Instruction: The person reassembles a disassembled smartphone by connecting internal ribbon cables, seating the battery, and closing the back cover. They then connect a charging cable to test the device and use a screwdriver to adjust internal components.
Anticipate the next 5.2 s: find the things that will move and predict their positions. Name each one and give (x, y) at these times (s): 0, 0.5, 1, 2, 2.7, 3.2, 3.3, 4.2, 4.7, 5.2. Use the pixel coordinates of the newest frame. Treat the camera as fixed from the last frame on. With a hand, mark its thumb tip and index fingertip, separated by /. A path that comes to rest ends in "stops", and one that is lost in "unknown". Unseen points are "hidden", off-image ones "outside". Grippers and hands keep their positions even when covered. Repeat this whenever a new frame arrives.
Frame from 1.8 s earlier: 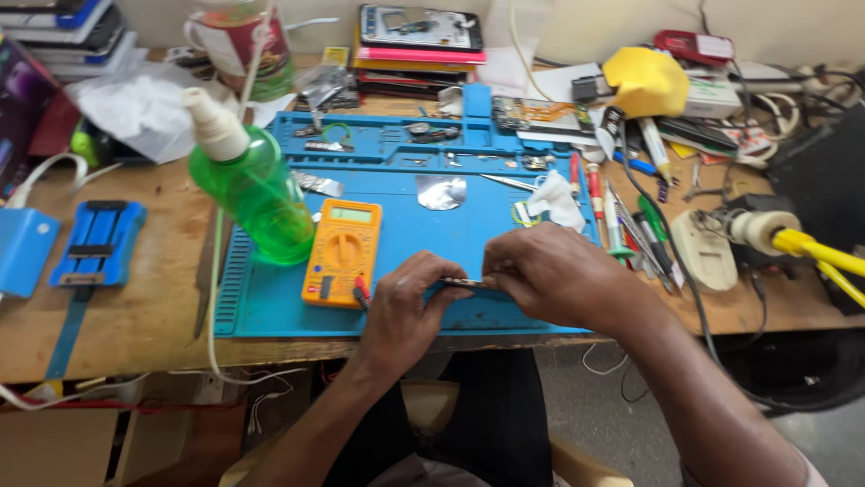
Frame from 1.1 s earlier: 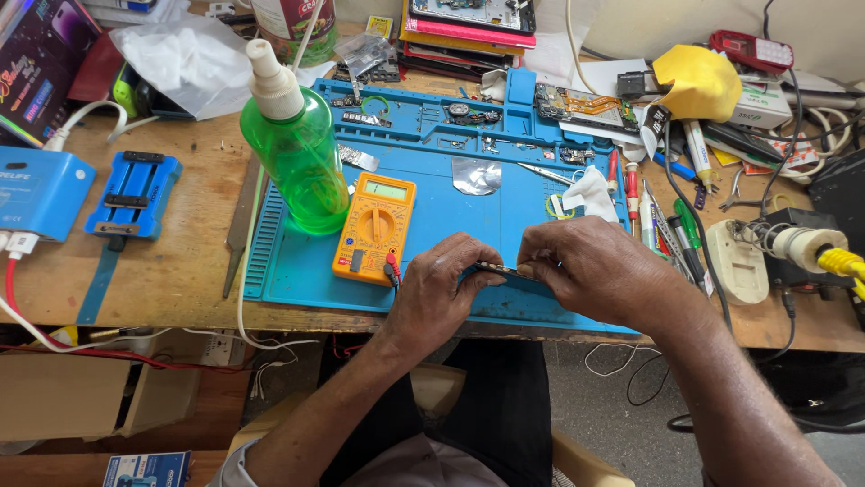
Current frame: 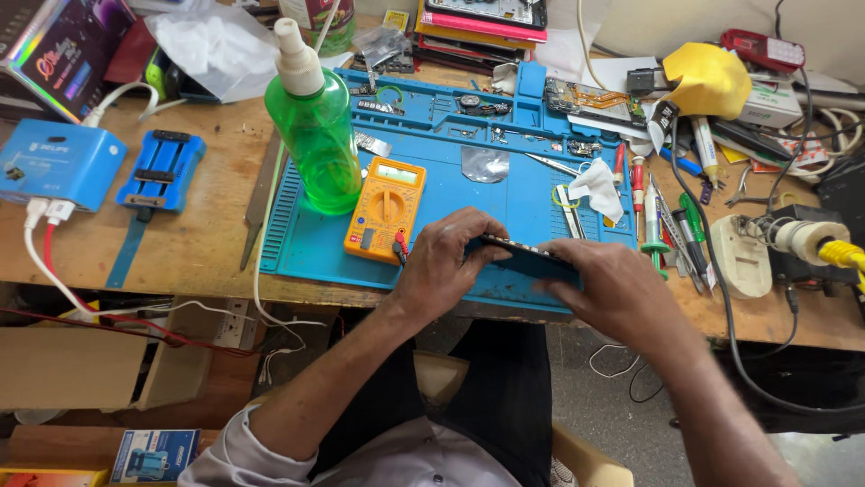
black smartphone with exposed battery: (527, 261) (554, 276) (553, 277) (528, 270) (520, 254) (525, 251) (526, 251) (552, 230) (543, 235) (544, 235)
left hand: (507, 255)/(502, 238) (493, 272)/(506, 265) (502, 285)/(514, 282) (519, 279)/(526, 250) (522, 220)/(510, 193) (532, 220)/(526, 200) (538, 221)/(530, 196) (574, 217)/(573, 192) (573, 225)/(565, 198) (576, 225)/(567, 199)
right hand: (537, 283)/(542, 254) (589, 275)/(576, 269) (586, 279)/(573, 275) (545, 283)/(558, 271) (540, 271)/(550, 256) (564, 256)/(557, 248) (562, 256)/(557, 250) (587, 243)/(582, 232) (583, 255)/(577, 244) (580, 255)/(574, 247)

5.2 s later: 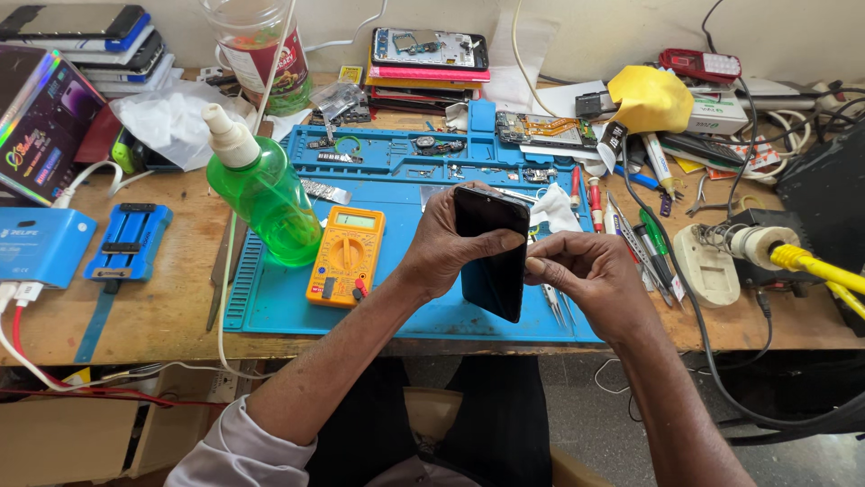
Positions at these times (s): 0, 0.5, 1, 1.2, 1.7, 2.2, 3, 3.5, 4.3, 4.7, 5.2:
black smartphone with exposed battery: (492, 253) (493, 252) (492, 251) (491, 252) (493, 251) (502, 248) (492, 292) (483, 268) (517, 259) (522, 265) (518, 286)
orange digital multimeter: (347, 257) (347, 257) (347, 257) (347, 257) (347, 257) (347, 257) (347, 257) (347, 257) (341, 274) (135, 281) (198, 243)
left hand: (515, 241)/(505, 217) (516, 240)/(506, 217) (516, 239)/(507, 215) (517, 239)/(507, 215) (517, 239)/(508, 214) (517, 264)/(503, 223) (462, 310)/(460, 300) (472, 253)/(472, 222) (355, 329)/(356, 292) (146, 339)/(134, 298) (253, 296)/(212, 253)
right hand: (531, 269)/(526, 261) (533, 267)/(528, 260) (532, 267)/(527, 259) (533, 266)/(527, 259) (533, 265)/(528, 260) (511, 283)/(514, 258) (522, 274)/(515, 276) (491, 293)/(498, 272) (515, 271)/(525, 246) (511, 281)/(516, 254) (518, 306)/(530, 289)

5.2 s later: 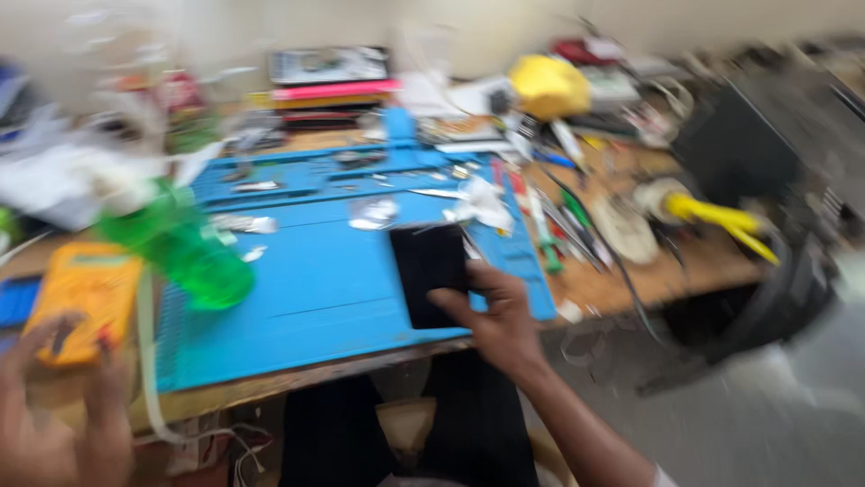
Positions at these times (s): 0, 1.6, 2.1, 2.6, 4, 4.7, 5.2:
black smartphone with exposed battery: (431, 275) hidden hidden (373, 407) (310, 338) (249, 261) (332, 454)
orange digital multimeter: (84, 303) (39, 284) stops
white multi-head charging cable: (4, 485) (4, 485) (68, 422) outside (124, 360) (176, 312) (274, 243)
left hand: (156, 345)/(96, 311) outside (141, 429)/(119, 437) (130, 485)/(148, 483) (211, 317)/(250, 330) (136, 291)/(165, 238) (315, 475)/(336, 437)

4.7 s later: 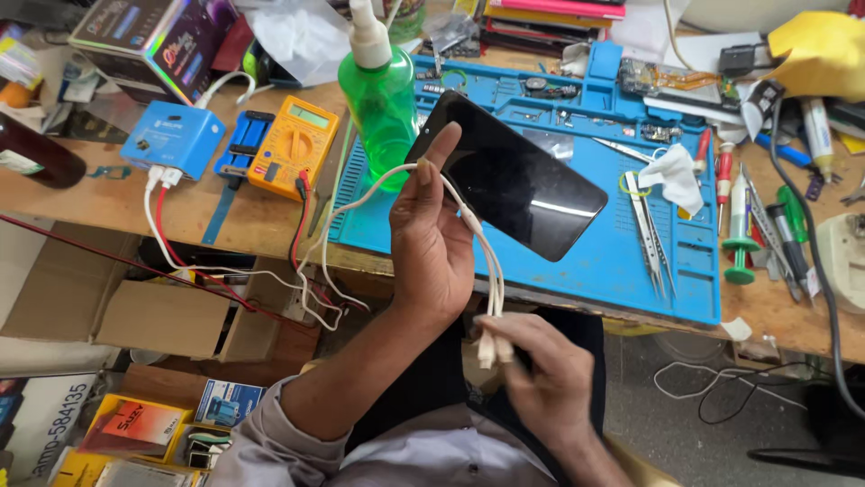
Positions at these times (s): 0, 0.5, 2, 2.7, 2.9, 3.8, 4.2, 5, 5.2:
black smartphone with exposed battery: (511, 176) (517, 383) (499, 198) (506, 200) (512, 199) (522, 307) (485, 275) (478, 241) (475, 215)
white multi-head charging cable: (453, 196) (511, 169) (495, 367) (510, 375) (510, 378) (555, 369) (510, 346) (536, 344) (535, 343)
left hand: (420, 166)/(447, 128) (496, 392)/(524, 369) (457, 170)/(451, 142) (454, 179)/(441, 144) (464, 181)/(447, 148) (514, 290)/(506, 200) (377, 272)/(483, 227) (488, 268)/(494, 246) (523, 282)/(506, 238)
right hand: (493, 342)/(500, 306) (766, 119)/(765, 99) (595, 287)/(588, 256) (596, 291)/(590, 265) (594, 290)/(591, 266) (595, 321)/(614, 302) (564, 293)/(563, 293) (553, 268)/(543, 250) (543, 260)/(536, 247)

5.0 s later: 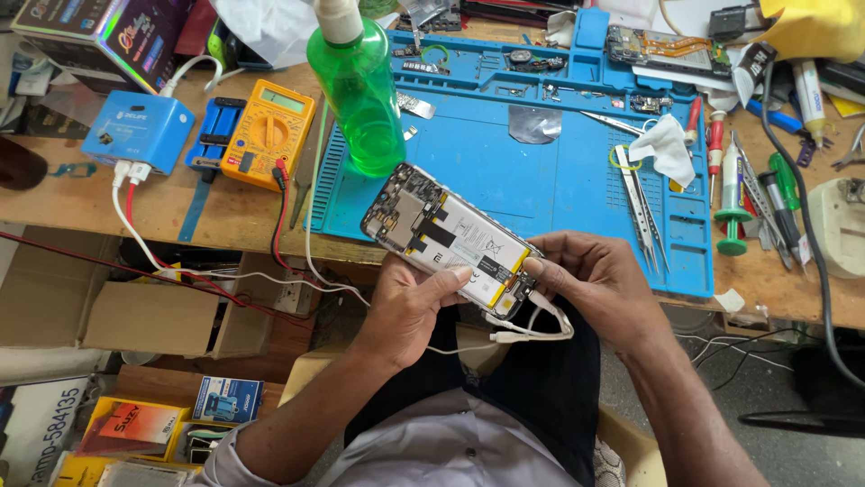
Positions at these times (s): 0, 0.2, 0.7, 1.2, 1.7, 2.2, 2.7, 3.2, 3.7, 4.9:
black smartphone with exposed battery: (453, 241) (448, 213) (459, 200) (465, 197) (449, 186) (475, 192) (474, 180) (471, 173) (471, 165) (456, 167)
white multi-head charging cable: (520, 338) (519, 337) (522, 348) (518, 358) (496, 356) (487, 355) (478, 327) stops
red screwdriver with white cap: (715, 146) (715, 146) (715, 146) (715, 146) (715, 146) (715, 146) (715, 146) (715, 146) (715, 146) (762, 73)
perforated steel tweezers: (637, 207) (637, 207) (637, 207) (637, 207) (615, 200) (659, 214) (658, 223) stops
left hand: (464, 270)/(469, 246) (501, 282)/(481, 236) (507, 269)/(485, 228) (498, 265)/(484, 219) (489, 245)/(477, 203) (499, 248)/(481, 180) (488, 243)/(487, 181) (488, 229)/(486, 171) (493, 225)/(487, 169) (479, 224)/(471, 168)
right hand: (532, 264)/(521, 245) (521, 256)/(514, 242) (524, 254)/(519, 239) (549, 249)/(525, 236) (632, 220)/(640, 195) (659, 222)/(667, 196) (684, 203)/(689, 174) (760, 176)/(762, 151) (802, 192)/(806, 178) (739, 79)/(753, 70)

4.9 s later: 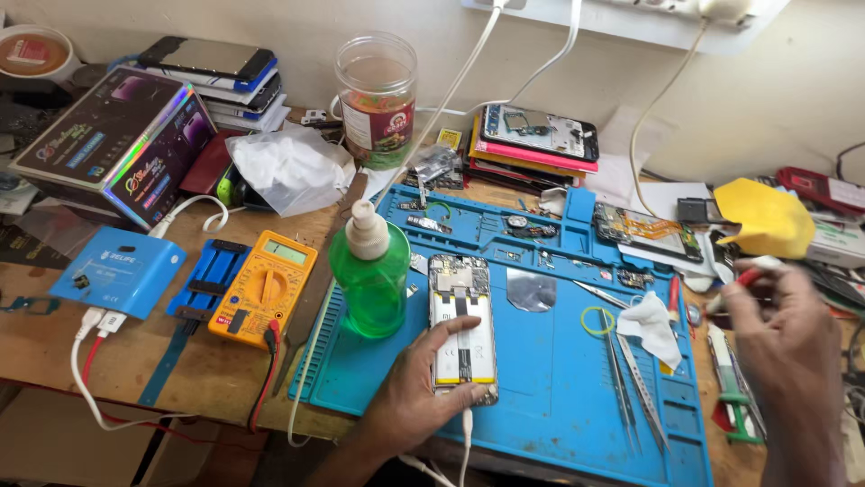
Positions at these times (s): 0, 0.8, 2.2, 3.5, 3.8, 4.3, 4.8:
black smartphone with exposed battery: (462, 327) (470, 336) (463, 350) (461, 352) (461, 351) (450, 353) (456, 348)
red screwdriver with white cap: (743, 280) (561, 172) (581, 240) (675, 220) (632, 235) (695, 226) (654, 252)
left hand: (484, 394)/(477, 328) (482, 398)/(486, 330) (480, 409)/(479, 345) (488, 409)/(476, 347) (484, 410)/(476, 349) (471, 415)/(466, 354) (477, 410)/(476, 345)
right hand: (723, 280)/(732, 269) (538, 187)/(588, 143) (580, 252)/(572, 253) (659, 238)/(664, 237) (631, 250)/(631, 254) (687, 248)/(687, 248) (654, 275)/(661, 254)

